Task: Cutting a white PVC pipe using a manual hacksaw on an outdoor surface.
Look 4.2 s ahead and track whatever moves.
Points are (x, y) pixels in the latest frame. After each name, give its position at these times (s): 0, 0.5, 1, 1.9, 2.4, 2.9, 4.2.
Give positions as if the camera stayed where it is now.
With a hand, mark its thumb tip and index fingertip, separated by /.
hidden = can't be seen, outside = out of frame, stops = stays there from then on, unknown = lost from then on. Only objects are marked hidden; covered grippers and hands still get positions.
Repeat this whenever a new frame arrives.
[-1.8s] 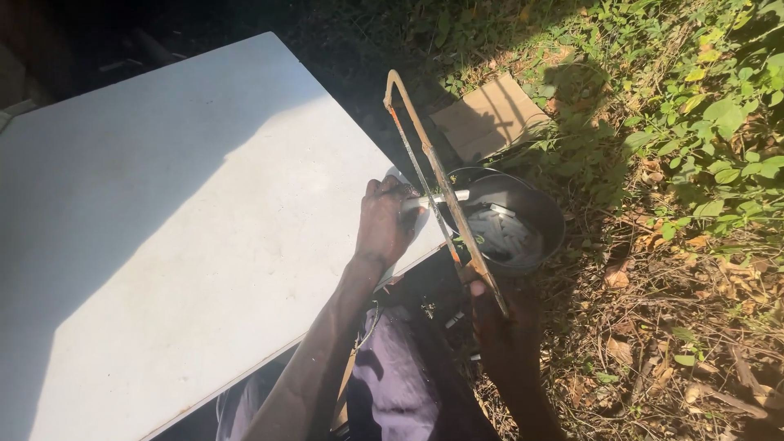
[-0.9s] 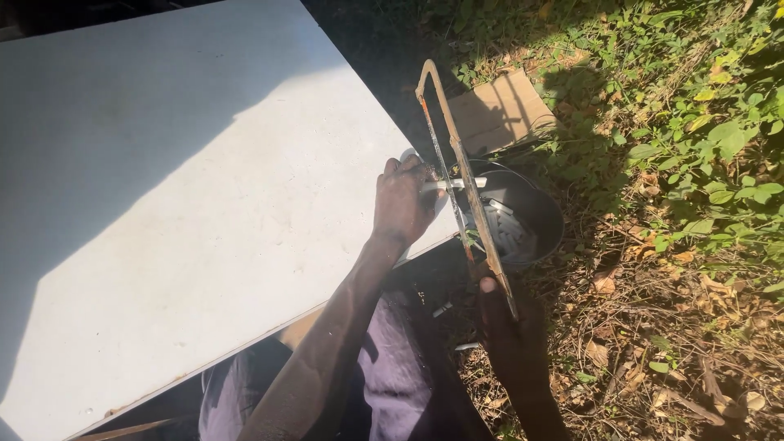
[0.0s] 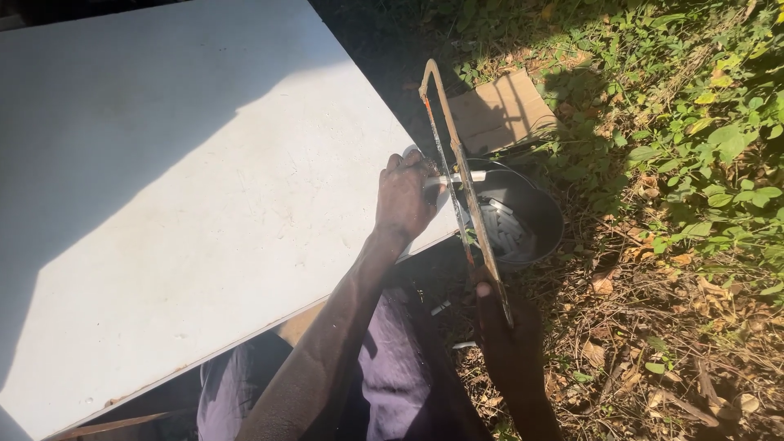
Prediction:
metal hacksaw: (466, 186) (460, 168) (458, 161) (458, 154) (478, 197) (468, 174) (466, 162)
right hand: (482, 288)/(490, 333) (481, 271)/(490, 305) (477, 252)/(479, 290) (474, 250)/(489, 263) (494, 295)/(498, 339) (487, 270)/(490, 314) (487, 241)/(477, 279)

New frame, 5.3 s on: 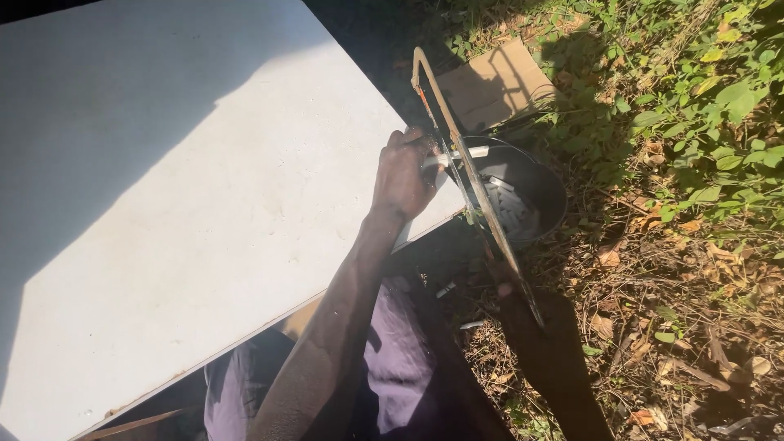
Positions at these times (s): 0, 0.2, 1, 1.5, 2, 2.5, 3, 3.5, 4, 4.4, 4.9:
metal hacksaw: (473, 181) (460, 134) (467, 143) (475, 136) (487, 140) (488, 146) (489, 131) (481, 140) (486, 123) (492, 128) (481, 121)
white PVC pipe: (448, 157) (455, 159) (460, 169) (441, 164) (450, 169) (451, 155) (454, 143) (440, 133) (452, 141) (454, 145) (450, 140)
left hand: (437, 167)/(433, 165) (445, 174)/(442, 170) (446, 178)/(438, 167) (436, 164)/(432, 158) (416, 111)/(440, 118) (395, 114)/(420, 124) (398, 108)/(428, 119) (382, 106)/(411, 113) (390, 105)/(423, 109) (387, 110)/(422, 114) (386, 108)/(423, 116)
right hand: (497, 281)/(493, 316) (486, 226)/(488, 266) (490, 229)/(493, 270) (486, 225)/(485, 269) (489, 215)/(488, 265) (485, 248)/(494, 265) (492, 224)/(491, 232) (488, 240)/(480, 239) (487, 213)/(488, 249) (493, 210)/(490, 257) (480, 212)/(478, 237)

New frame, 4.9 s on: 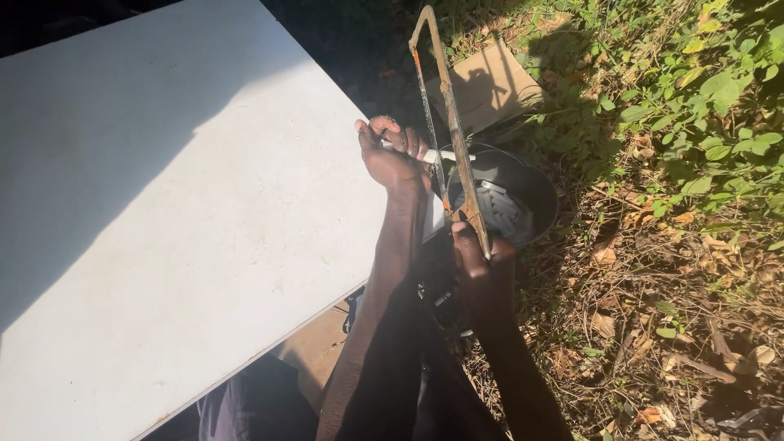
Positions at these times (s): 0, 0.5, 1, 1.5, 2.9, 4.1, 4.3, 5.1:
metal hacksaw: (454, 135) (455, 135) (453, 157) (452, 157) (456, 183) (440, 128) (439, 127) (412, 158)
left hand: (361, 126)/(398, 133) (361, 131)/(395, 141) (354, 132)/(390, 139) (352, 131)/(386, 129) (347, 133)/(382, 134) (346, 135)/(377, 135) stops
right hand: (460, 227)/(461, 252) (461, 233)/(455, 252) (460, 258)/(460, 241) (463, 253)/(478, 262) (465, 297)/(473, 289) (453, 217)/(452, 266) (457, 216)/(455, 265) (418, 279)/(424, 307)

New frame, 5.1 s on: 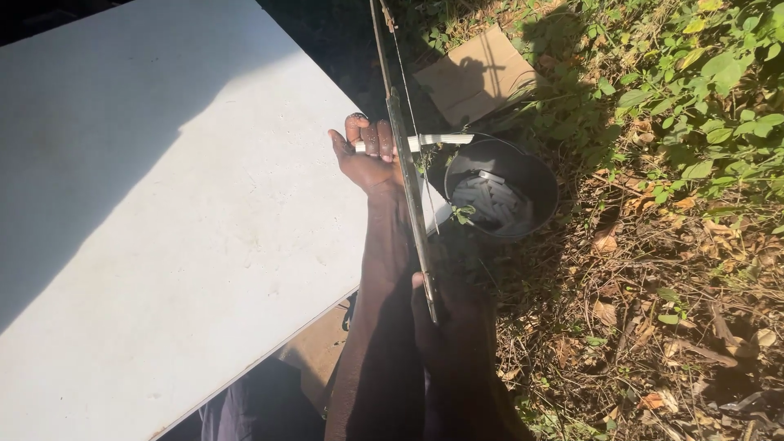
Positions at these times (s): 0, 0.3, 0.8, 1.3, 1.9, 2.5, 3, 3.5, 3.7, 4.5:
metal hacksaw: (407, 153) (405, 134) (447, 155) (444, 125) (424, 145) (442, 124) (445, 139) (457, 161) (450, 129) (453, 138)
left hand: (331, 129)/(365, 131) (330, 127)/(363, 130) (330, 124)/(369, 127) (336, 117)/(376, 122) (338, 119)/(369, 130) (346, 120)/(377, 136) (338, 122)/(375, 128) (339, 123)/(379, 129) (341, 121)/(382, 130) (347, 111)/(390, 131)
right hand: (417, 280)/(424, 309) (418, 250)/(437, 293) (452, 275)/(461, 260) (459, 241)/(462, 284) (430, 241)/(434, 272) (447, 240)/(444, 225) (442, 214)/(450, 265) (461, 265)/(471, 317) (461, 258)/(475, 304) (459, 235)/(469, 243)

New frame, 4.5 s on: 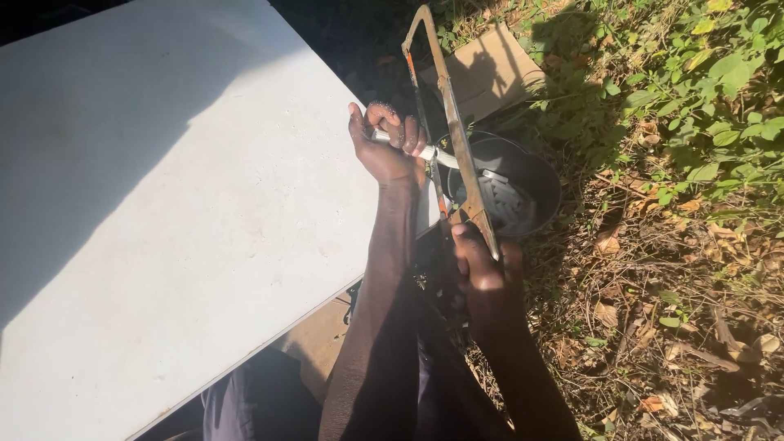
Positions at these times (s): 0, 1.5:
metal hacksaw: (454, 135) (463, 159)
right hand: (459, 228)/(468, 237) (464, 238)/(477, 286)

